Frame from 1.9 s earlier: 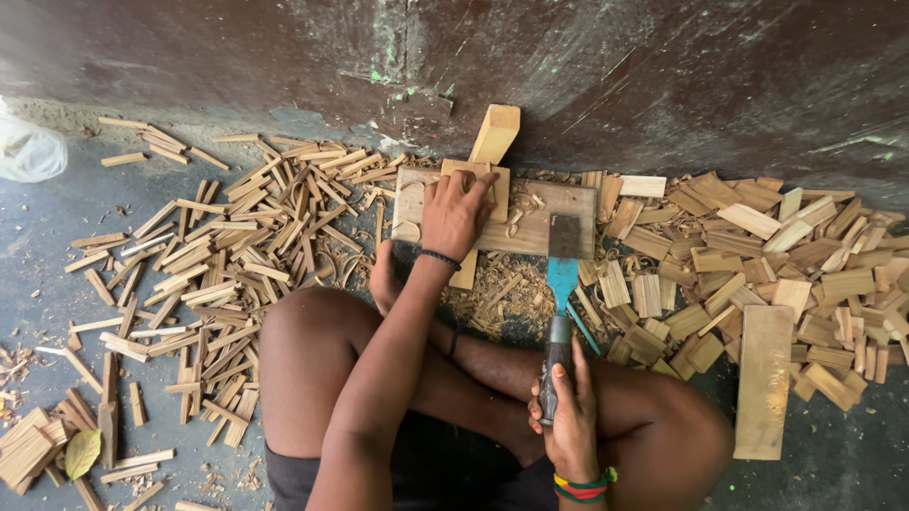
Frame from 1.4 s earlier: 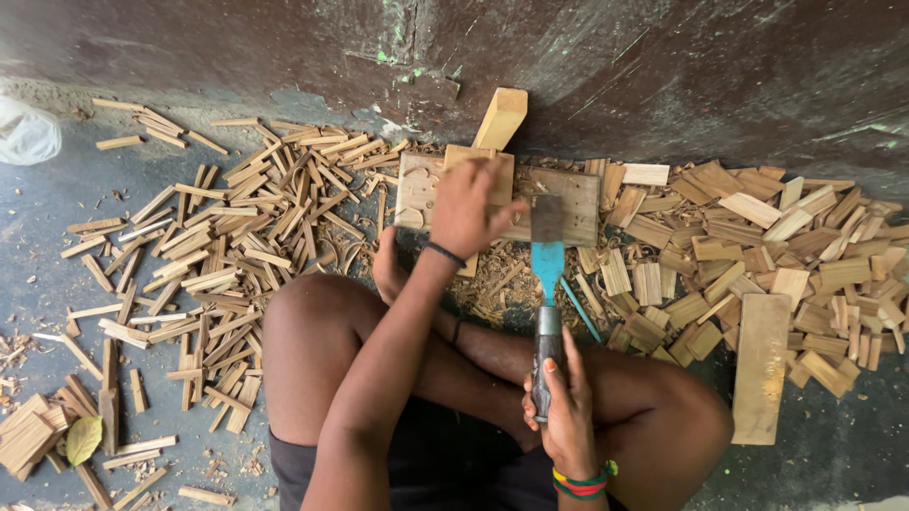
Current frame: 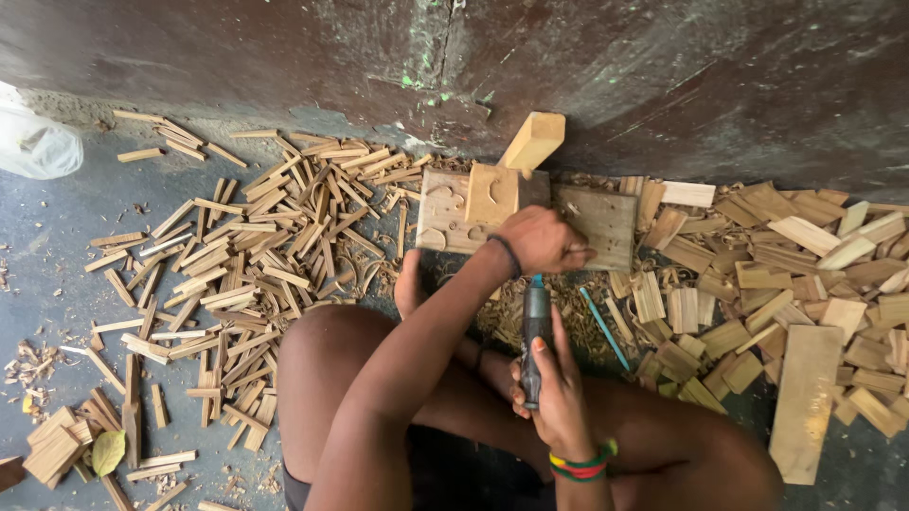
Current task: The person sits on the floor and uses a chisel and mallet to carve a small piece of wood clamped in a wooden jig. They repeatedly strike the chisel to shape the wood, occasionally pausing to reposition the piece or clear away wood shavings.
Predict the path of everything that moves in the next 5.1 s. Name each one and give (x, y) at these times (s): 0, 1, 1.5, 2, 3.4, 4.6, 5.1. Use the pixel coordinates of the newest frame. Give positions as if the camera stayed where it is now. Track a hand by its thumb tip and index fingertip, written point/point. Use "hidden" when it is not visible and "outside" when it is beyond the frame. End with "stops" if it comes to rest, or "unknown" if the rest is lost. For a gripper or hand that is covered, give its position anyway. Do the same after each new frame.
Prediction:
chisel with blue blade and dark handle: (535, 290) (578, 353) (588, 346) (582, 349) (535, 334) (636, 364) (629, 354)
small thin wooden stick: (518, 190) (514, 199) (519, 195) (515, 197) (522, 191) (527, 192) (478, 247)
left hand: (591, 257)/(557, 260) (524, 234)/(519, 206) (525, 226)/(524, 213) (507, 212)/(512, 181) (596, 313)/(556, 304) (533, 215)/(505, 196) (456, 262)/(450, 253)
right hand: (539, 345)/(550, 308) (582, 407)/(590, 370) (587, 401)/(598, 365) (581, 404)/(596, 368) (534, 393)/(550, 353) (623, 420)/(641, 384) (620, 406)/(635, 372)

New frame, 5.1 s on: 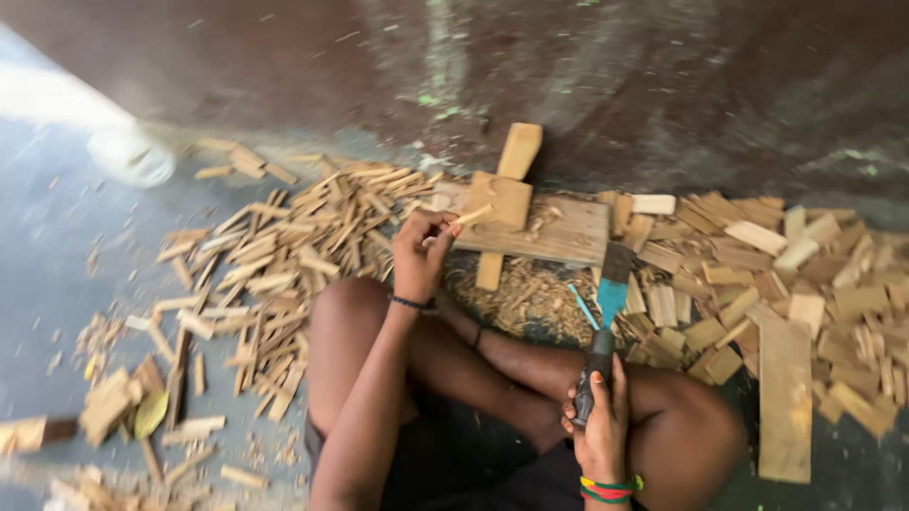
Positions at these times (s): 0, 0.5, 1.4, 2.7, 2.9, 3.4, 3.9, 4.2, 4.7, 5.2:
chisel with blue blade and dark handle: (604, 334) (566, 332) (554, 315) (558, 317) (562, 318) (559, 310) (548, 314) stops
small thin wooden stick: (470, 217) (224, 433) hidden hidden hidden hidden hidden hidden hidden hidden
left hand: (454, 231)/(449, 224) (217, 449)/(208, 433) (401, 250)/(383, 231) (337, 190)/(340, 182) (271, 195)/(271, 193) (301, 206)/(295, 207) (280, 209)/(281, 204) (251, 247)/(248, 243) (271, 218)/(276, 214) (297, 211)/(301, 213)
right hand: (596, 378)/(611, 354) (564, 368)/(573, 344) (550, 357)/(562, 338) (552, 359)/(568, 338) (553, 361)/(573, 340) (549, 355)/(570, 334) (538, 357)/(557, 336) (536, 356)/(555, 335) (541, 357)/(563, 335) (532, 354)/(556, 333)

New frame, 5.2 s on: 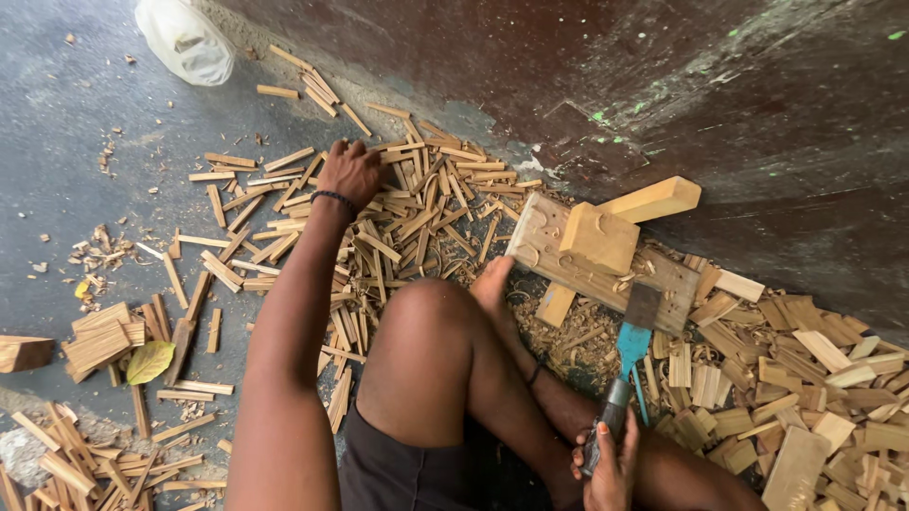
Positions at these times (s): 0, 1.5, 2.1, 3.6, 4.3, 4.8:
small thin wooden stick: (386, 150) (625, 246) (620, 245) (632, 257) (626, 260) (611, 248)
left hand: (377, 179)/(377, 181) (619, 257)/(600, 247) (621, 258)/(598, 253) (602, 242)/(629, 239) (614, 238)/(615, 233) (601, 251)/(594, 234)
right hand: (602, 424)/(625, 402) (612, 442)/(626, 415) (614, 442)/(627, 415) (606, 443)/(620, 416) stops

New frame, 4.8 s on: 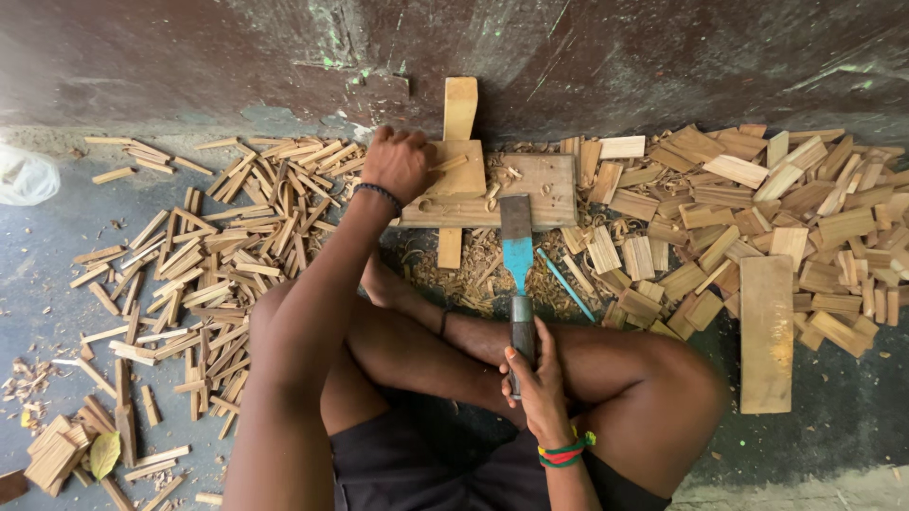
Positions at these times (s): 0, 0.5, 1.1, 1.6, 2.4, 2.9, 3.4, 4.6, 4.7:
chisel with blue blade and dark handle: (521, 297) (523, 297) (523, 295) (544, 299) (537, 302) (537, 303) (498, 302) (484, 297) (484, 299)
left hand: (444, 174)/(432, 161) (459, 172)/(444, 175) (460, 162)/(443, 166) (465, 190)/(445, 165) (460, 196)/(449, 159) (514, 237)/(495, 199) (540, 289)/(526, 278) (525, 279)/(520, 272) (523, 278)/(519, 273)
right hand: (508, 350)/(529, 318) (511, 349)/(531, 318) (510, 347)/(531, 316) (532, 354)/(554, 321) (526, 352)/(545, 323) (531, 356)/(546, 323) (516, 353)/(513, 324) (491, 349)/(494, 321) (490, 348)/(493, 321)

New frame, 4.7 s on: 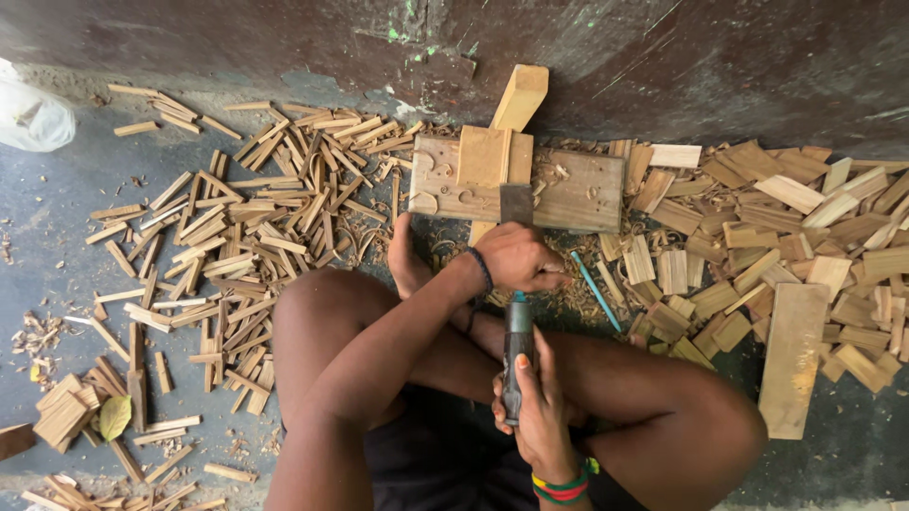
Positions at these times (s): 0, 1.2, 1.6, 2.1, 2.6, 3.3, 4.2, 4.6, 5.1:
chisel with blue blade and dark handle: (518, 302) (537, 261) (553, 297) (540, 307) (537, 306) (521, 277) (568, 262) (584, 294) (574, 294)
left hand: (563, 285)/(557, 277) (595, 255)/(575, 233) (608, 287)/(577, 272) (591, 290)/(563, 283) (589, 290)/(564, 281) (575, 258)/(544, 250) (555, 234)/(542, 228) (499, 193)/(494, 162) (506, 188)/(496, 149)
right hand: (524, 357)/(525, 325) (540, 313)/(540, 281) (568, 358)/(560, 321) (552, 363)/(553, 325) (549, 360)/(551, 324) (525, 332)/(533, 302) (565, 322)/(569, 290) (573, 345)/(582, 319) (566, 342)/(573, 318)

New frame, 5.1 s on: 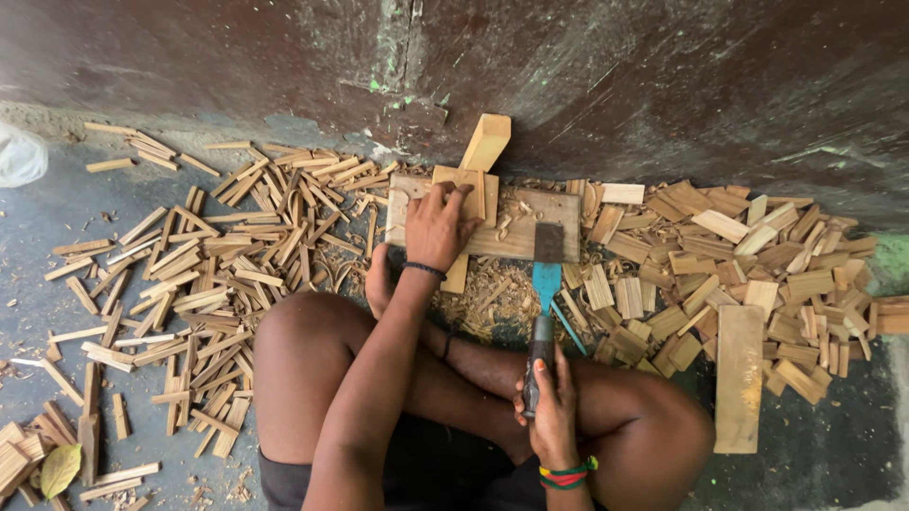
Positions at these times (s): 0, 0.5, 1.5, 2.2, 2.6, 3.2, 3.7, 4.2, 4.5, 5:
chisel with blue blade and dark handle: (544, 318) (542, 318) (508, 327) (501, 325) (498, 297) (501, 269) (513, 310) (513, 294) (504, 275) (534, 297)
left hand: (479, 223)/(470, 189) (468, 223)/(468, 193) (549, 302)/(536, 293) (543, 296)/(524, 292) (542, 277)/(531, 272) (547, 259)/(531, 253) (555, 291)/(541, 283) (551, 272)/(540, 265) (545, 262)/(532, 259) (550, 286)/(543, 275)
right hand: (539, 362)/(544, 341) (537, 363)/(545, 340) (516, 381)/(523, 349) (495, 376)/(505, 347) (490, 347)/(500, 325) (504, 320)/(499, 312) (519, 361)/(521, 339) (515, 344)/(520, 327) (495, 321)/(500, 326) (530, 343)/(524, 339)

